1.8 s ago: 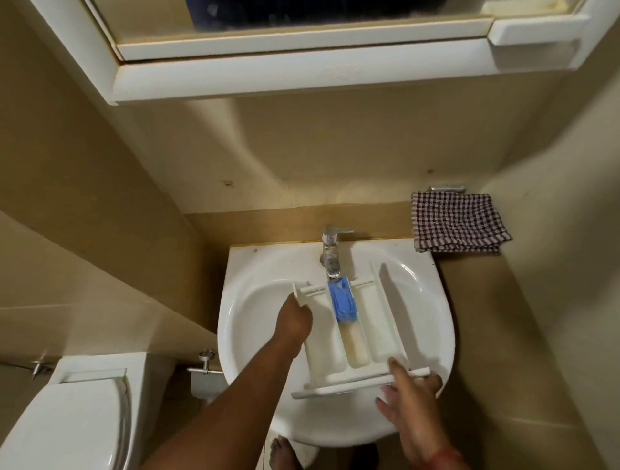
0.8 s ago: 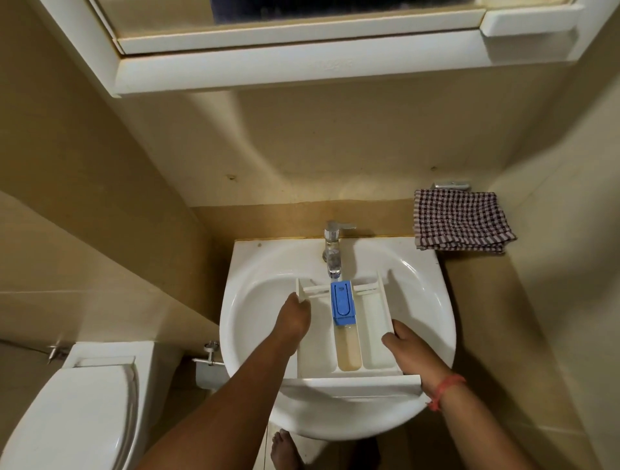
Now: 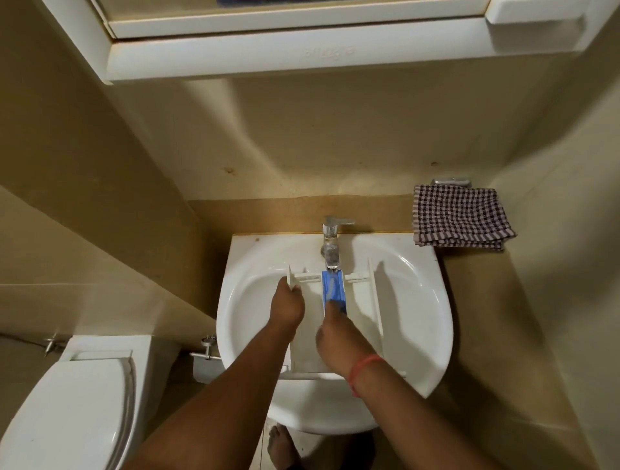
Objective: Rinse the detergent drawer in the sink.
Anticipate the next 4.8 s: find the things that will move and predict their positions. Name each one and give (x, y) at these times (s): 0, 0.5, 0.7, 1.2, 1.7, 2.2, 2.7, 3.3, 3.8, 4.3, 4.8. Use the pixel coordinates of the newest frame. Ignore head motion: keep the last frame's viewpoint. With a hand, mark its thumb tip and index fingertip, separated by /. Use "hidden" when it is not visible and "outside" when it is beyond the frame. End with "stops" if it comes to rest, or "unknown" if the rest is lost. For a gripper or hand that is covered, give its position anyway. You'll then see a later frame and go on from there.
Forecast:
white detergent drawer with blue insert: (334, 320) (334, 322) (335, 322) (334, 324) (336, 325) (343, 347) (337, 354) (342, 348) (362, 326) (363, 319) (367, 323)
left hand: (294, 284)/(294, 280) (295, 284)/(294, 279) (296, 284)/(295, 279) (296, 283)/(293, 279) (299, 282)/(301, 286) (318, 300)/(319, 300) (329, 298)/(324, 295) (344, 285)/(349, 291) (323, 281)/(324, 261) (313, 293)/(321, 291) (324, 296)/(334, 288)
right hand: (325, 328)/(327, 308) (313, 331)/(327, 295) (314, 333)/(327, 294) (322, 342)/(328, 295) (368, 331)/(366, 318) (378, 363)/(373, 347) (355, 355)/(345, 355) (350, 359)/(340, 352) (352, 365)/(375, 358) (359, 362)/(375, 347) (359, 364)/(405, 335)

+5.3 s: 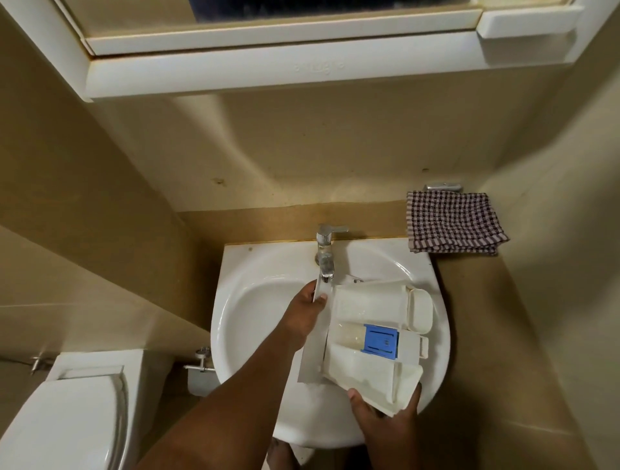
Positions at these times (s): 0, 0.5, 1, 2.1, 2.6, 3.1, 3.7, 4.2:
white detergent drawer with blue insert: (363, 339) (348, 343) (332, 332) (353, 337) (348, 363) (353, 345) (351, 343) (347, 345)
left hand: (323, 296)/(330, 285) (299, 311)/(311, 290) (287, 314)/(286, 283) (306, 314)/(321, 300) (322, 306)/(330, 305) (316, 289)/(320, 286) (307, 289)/(316, 295) (320, 292)/(319, 294)
right hand: (343, 399)/(392, 362) (354, 398)/(363, 378) (357, 306)/(349, 294) (379, 306)/(381, 289) (397, 336)/(393, 320) (406, 369)/(404, 352) (405, 360)/(402, 345) (397, 346)/(391, 334)

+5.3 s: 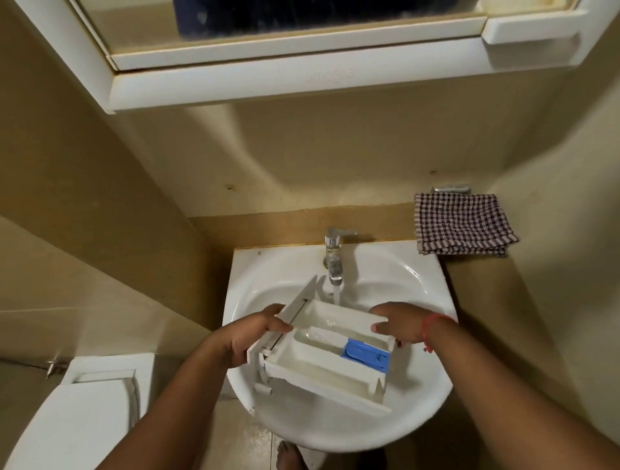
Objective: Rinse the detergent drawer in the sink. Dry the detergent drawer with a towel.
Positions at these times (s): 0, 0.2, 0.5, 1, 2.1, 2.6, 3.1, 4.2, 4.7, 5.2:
white detergent drawer with blue insert: (327, 347) (318, 345) (321, 336) (319, 339) (334, 332) (326, 318) (347, 300) (346, 293) (353, 294) (357, 286)
left hand: (293, 331)/(297, 315) (290, 336)/(286, 304) (286, 350)/(277, 313) (288, 354)/(274, 319) (307, 363)/(330, 293) (257, 317)/(255, 276) (268, 290)/(268, 253) (262, 296)/(264, 255) (262, 293)/(264, 251) (254, 285)/(258, 233)
right hand: (371, 327)/(366, 321) (363, 321)/(355, 317) (359, 253)/(356, 221) (335, 264)/(331, 243) (365, 274)/(363, 269) (399, 293)/(399, 283) (432, 275)/(442, 253) (431, 268)/(440, 244) (449, 270)/(455, 242) (462, 255)/(473, 225)

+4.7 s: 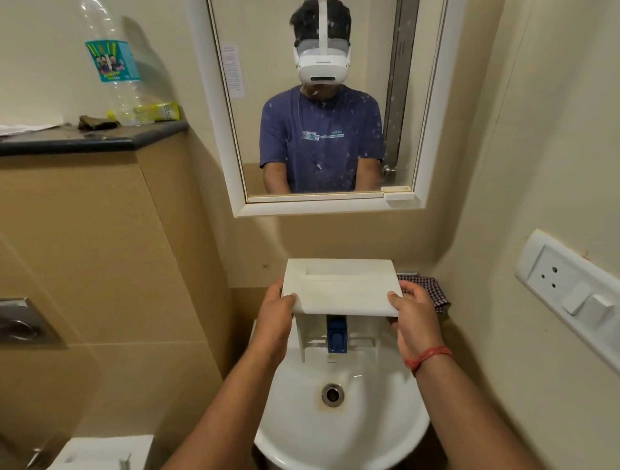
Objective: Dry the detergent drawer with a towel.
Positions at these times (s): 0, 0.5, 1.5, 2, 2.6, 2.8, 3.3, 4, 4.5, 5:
white detergent drawer with blue insert: (340, 307) (342, 297) (340, 295) (341, 299) (334, 322) (329, 335) (343, 351) (342, 352) (315, 342) (243, 352)
checkered towel: (431, 290) (431, 290) (431, 290) (431, 290) (431, 290) (431, 290) (431, 290) (412, 297) (381, 292) (308, 296)
left hand: (293, 301)/(295, 280) (291, 291)/(294, 269) (290, 287)/(292, 264) (291, 291)/(292, 269) (290, 313)/(286, 296) (289, 310)/(284, 310) (304, 333)/(298, 321) (297, 338)/(291, 327) (268, 327)/(264, 318) (175, 356)/(165, 344)
right hand: (390, 295)/(393, 283) (391, 283)/(395, 269) (393, 282)/(398, 268) (393, 287)/(396, 274) (380, 311)/(385, 297) (375, 324)/(379, 308) (403, 317)/(404, 322) (426, 296)/(432, 292) (391, 291)/(394, 276) (316, 286)/(314, 270)

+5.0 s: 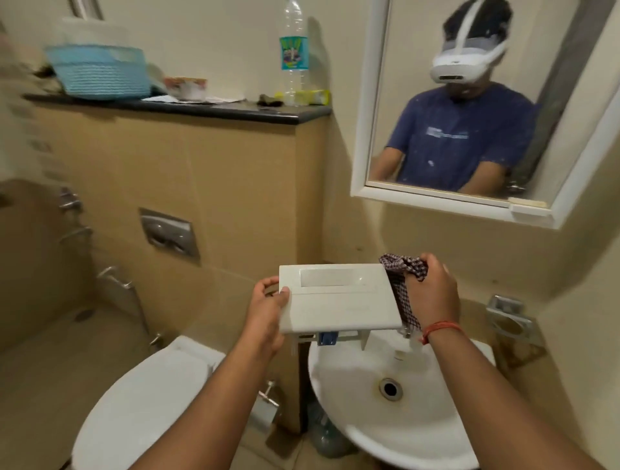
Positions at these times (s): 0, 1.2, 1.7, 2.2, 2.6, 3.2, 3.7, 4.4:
white detergent drawer with blue insert: (336, 307) outside outside outside outside outside outside outside
checkered towel: (404, 282) outside outside outside outside outside outside outside
left hand: (287, 290)/(282, 279) outside outside outside outside outside outside outside
right hand: (415, 275)/(416, 261) outside outside outside outside outside outside outside

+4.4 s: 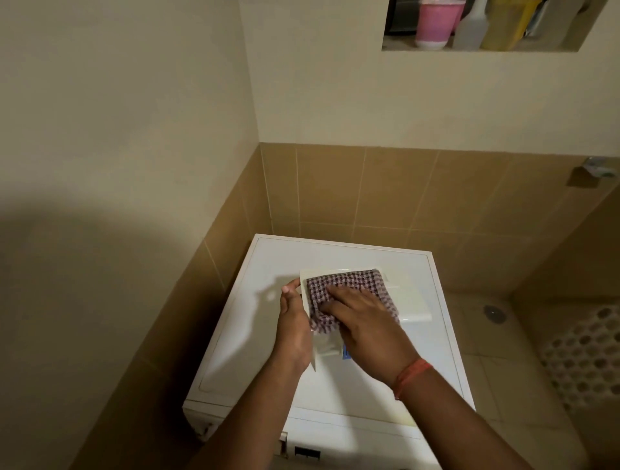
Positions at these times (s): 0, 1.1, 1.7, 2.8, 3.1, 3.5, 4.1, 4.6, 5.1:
checkered towel: (349, 296) (355, 306) (358, 305) (396, 273) (342, 271) (368, 273) (339, 273) (348, 300) (346, 304)
left hand: (287, 283)/(307, 278) (289, 283)/(312, 278) (291, 283)/(311, 278) (302, 283)/(312, 279) (297, 281)/(305, 277) (299, 283)/(309, 278) (293, 285)/(304, 274) (285, 285)/(315, 279) (283, 287)/(314, 279)
right hand: (345, 323)/(325, 309) (354, 339)/(324, 309) (354, 337)/(328, 309) (371, 276)/(363, 266) (323, 289)/(311, 269) (338, 287)/(329, 272) (314, 291)/(304, 268) (340, 329)/(307, 298) (336, 341)/(305, 319)

